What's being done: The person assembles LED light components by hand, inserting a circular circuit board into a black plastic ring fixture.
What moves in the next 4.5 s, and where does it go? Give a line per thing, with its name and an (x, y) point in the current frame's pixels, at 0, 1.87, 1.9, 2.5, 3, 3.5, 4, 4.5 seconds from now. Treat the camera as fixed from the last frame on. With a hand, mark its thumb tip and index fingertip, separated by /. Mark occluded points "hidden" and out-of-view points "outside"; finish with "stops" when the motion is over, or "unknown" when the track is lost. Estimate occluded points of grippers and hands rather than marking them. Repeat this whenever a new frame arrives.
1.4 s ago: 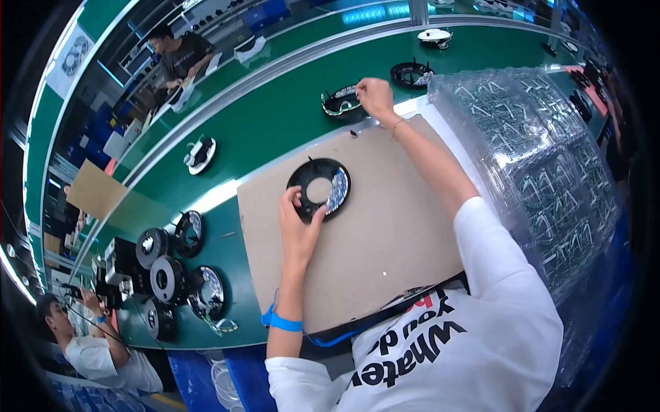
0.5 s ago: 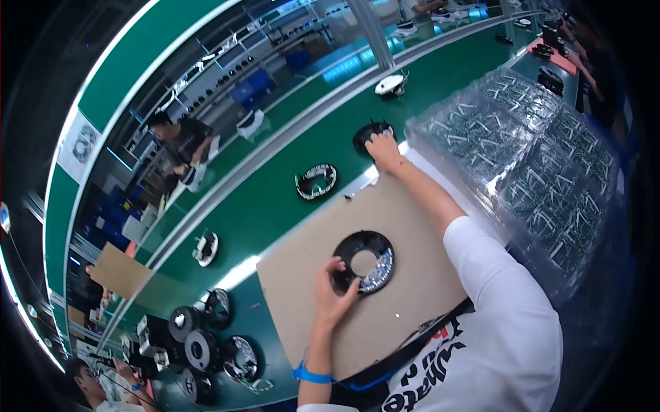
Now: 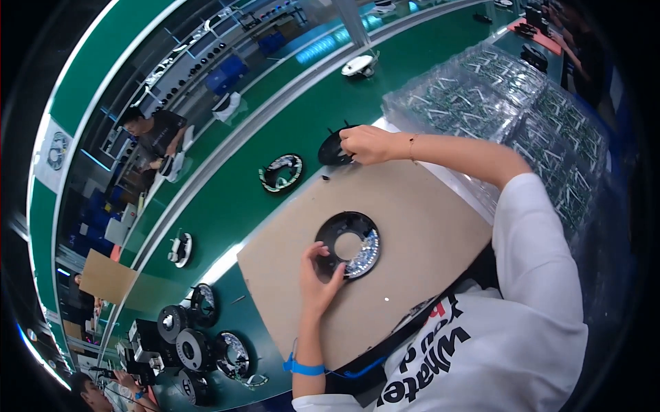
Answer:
black plastic ring fixture: (348, 245) (373, 249) (373, 249) (373, 249) (375, 252) (379, 253) stops
black plastic ring fixture: (342, 147) (392, 173) stops
curved green LED circuit board: hidden (468, 131) (451, 148) (347, 213) (360, 229) (363, 231) stops
left hand: (343, 266)/(320, 244) (339, 260)/(337, 242) (337, 253)/(338, 240) (328, 245)/(328, 237) (346, 255)/(343, 241) (346, 270)/(350, 244) (355, 270)/(354, 246) (357, 270)/(356, 249)
right hand: (356, 152)/(354, 150) (489, 134)/(471, 120) (470, 149)/(450, 138) (369, 205)/(352, 203) (385, 224)/(370, 220) (389, 229)/(378, 222) (394, 225)/(376, 225) (399, 232)/(385, 227)

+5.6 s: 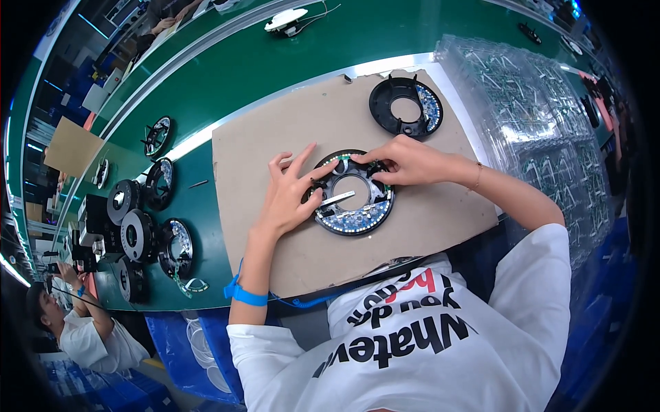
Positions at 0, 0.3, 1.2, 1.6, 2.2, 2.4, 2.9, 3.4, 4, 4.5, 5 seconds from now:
black plastic ring fixture: (352, 193) (340, 203) (328, 231) (330, 230) (333, 232) (332, 232) (333, 231) (334, 230) (334, 226) (335, 222) (336, 209)
curved green LED circuit board: (343, 158) (339, 167) (362, 238) (366, 238) (370, 232) (370, 231) (371, 232) (371, 231) (372, 228) (373, 224) (368, 191)
left hand: (315, 193)/(334, 167) (308, 195)/(324, 156) (307, 201)/(312, 178) (307, 261)/(306, 231) (299, 260)/(303, 236) (300, 262)/(301, 234) (305, 227)/(273, 228) (306, 250)/(273, 240) (318, 259)/(282, 248) (320, 259)/(301, 241) (322, 268)/(302, 223)
right hand: (380, 178)/(358, 160) (377, 204)/(360, 174) (316, 224)/(303, 220) (318, 223)/(302, 215) (318, 227)/(303, 220) (317, 228)/(302, 221) (318, 230)/(307, 223) (319, 226)/(317, 222) (320, 223)/(321, 221) (321, 223)/(324, 217) (322, 179)/(314, 179)

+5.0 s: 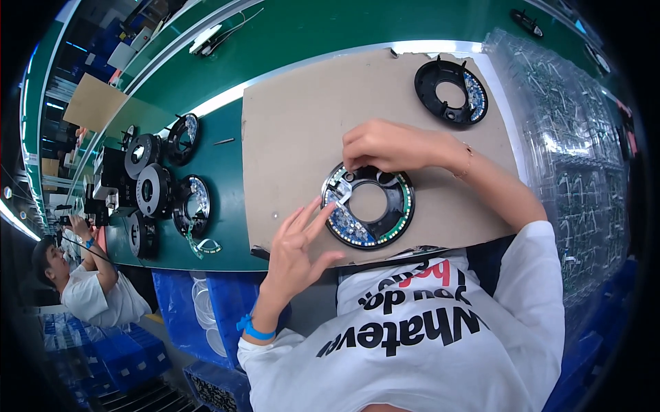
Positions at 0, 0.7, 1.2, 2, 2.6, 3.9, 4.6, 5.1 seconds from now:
black plastic ring fixture: (368, 203) (375, 19) (406, 21) stops
black plastic ring fixture: (451, 93) (451, 93) (451, 93) (438, 106) (392, 146) (411, 150) stops
curved green LED circuit board: (404, 188) (375, 28) (412, 32) stops
curved green LED circuit board: hidden hidden hidden (567, 267) (566, 280) (409, 96) (401, 115) (389, 120)
left hand: (344, 257)/(331, 209) (311, 258)/(292, 252) (419, 122)/(420, 91) (411, 112)/(417, 107) (351, 141)/(361, 133) (366, 111)/(378, 104) (366, 138)/(371, 121) (359, 134)/(360, 117)
right hand: (358, 164)/(349, 163) (391, 15)/(393, 17) (553, 98)/(545, 85) (582, 264)/(588, 264) (562, 290)/(569, 288) (423, 99)/(423, 103) (434, 124)/(414, 113) (433, 138)/(409, 123)

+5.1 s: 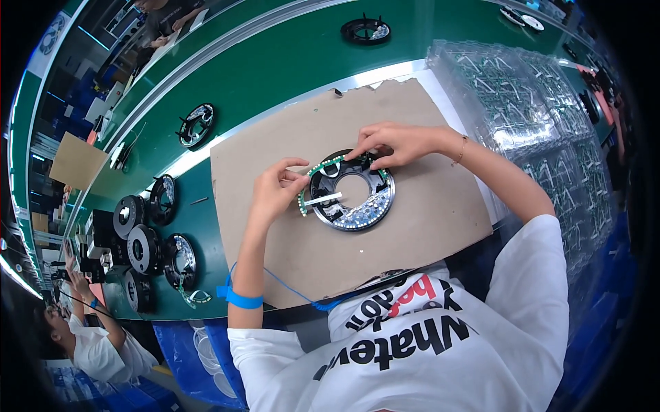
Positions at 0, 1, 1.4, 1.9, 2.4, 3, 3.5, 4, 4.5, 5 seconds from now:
black plastic ring fixture: (352, 191) (354, 189) (356, 191) (355, 189) (362, 196) (351, 213) stops
black plastic ring fixture: (366, 32) (366, 32) (366, 32) (366, 32) (306, 54) (312, 111) stops
curved green LED circuit board: (330, 162) (335, 161) (339, 161) (345, 158) (354, 164) (352, 180) (388, 224) (392, 216) stops
left hand: (304, 181)/(304, 165) (314, 204)/(315, 184) (322, 207)/(328, 171) (334, 196)/(327, 174) (331, 207)/(339, 175) (324, 201)/(323, 182) (325, 198)/(323, 186) (311, 219)/(304, 208) (325, 254)/(328, 224) (326, 229)/(319, 222)
right hand: (374, 170)/(348, 161) (374, 169)/(348, 159) (378, 170)/(351, 160) (366, 139)/(345, 135) (316, 66)/(300, 62) (334, 161)/(315, 157) (347, 221)/(341, 220) (343, 218)/(339, 210) stops

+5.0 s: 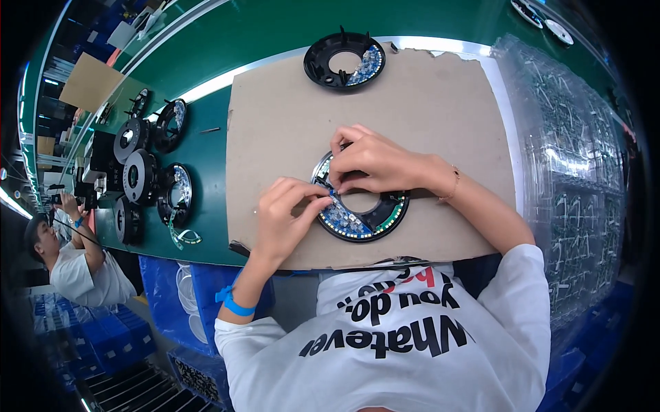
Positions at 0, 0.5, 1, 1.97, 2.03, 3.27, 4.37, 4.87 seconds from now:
left hand: (327, 201)/(321, 193) (321, 194)/(315, 194) (331, 221)/(319, 188) (330, 219)/(323, 187) (329, 219)/(322, 188) (330, 216)/(323, 185) (324, 219)/(327, 188) (323, 221)/(325, 189)

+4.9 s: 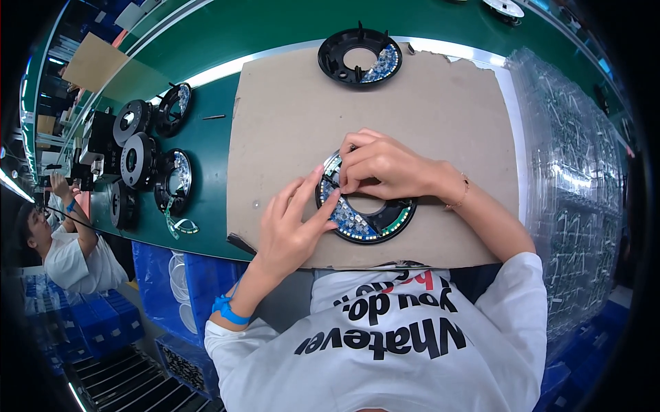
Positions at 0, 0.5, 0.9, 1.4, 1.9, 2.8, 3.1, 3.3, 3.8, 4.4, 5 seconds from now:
black plastic ring fixture: (366, 197) (366, 193) (331, 2) outside outside stops
black plastic ring fixture: (360, 58) (360, 58) (360, 58) (360, 58) (365, 56) (406, 116) (408, 114) (410, 115) (481, 142) stops
curved green LED circuit board: (406, 210) (410, 188) (344, 25) (393, 12) (485, 9) stops
curved green LED circuit board: hidden hidden hidden hidden hidden (596, 271) (599, 270) (610, 261) (552, 123) (483, 91) (461, 99)
left hand: (333, 226)/(338, 194) (268, 157)/(276, 142) (261, 111)/(267, 99) (293, 113)/(297, 98) (349, 70)/(356, 66) (371, 129)/(382, 129) (374, 130)/(385, 129) (380, 132)/(391, 131) (454, 104)/(463, 94) (452, 112)/(458, 91) (432, 79)/(430, 84)
right hand: (356, 191)/(361, 189) (354, 150)/(347, 148) outside (418, 8)/(422, 4) (589, 202)/(589, 192) (597, 273)/(607, 270) (598, 275)/(602, 277) (616, 263)/(617, 266) (572, 136)/(570, 127) (506, 88)/(486, 81) (479, 80)/(468, 75)

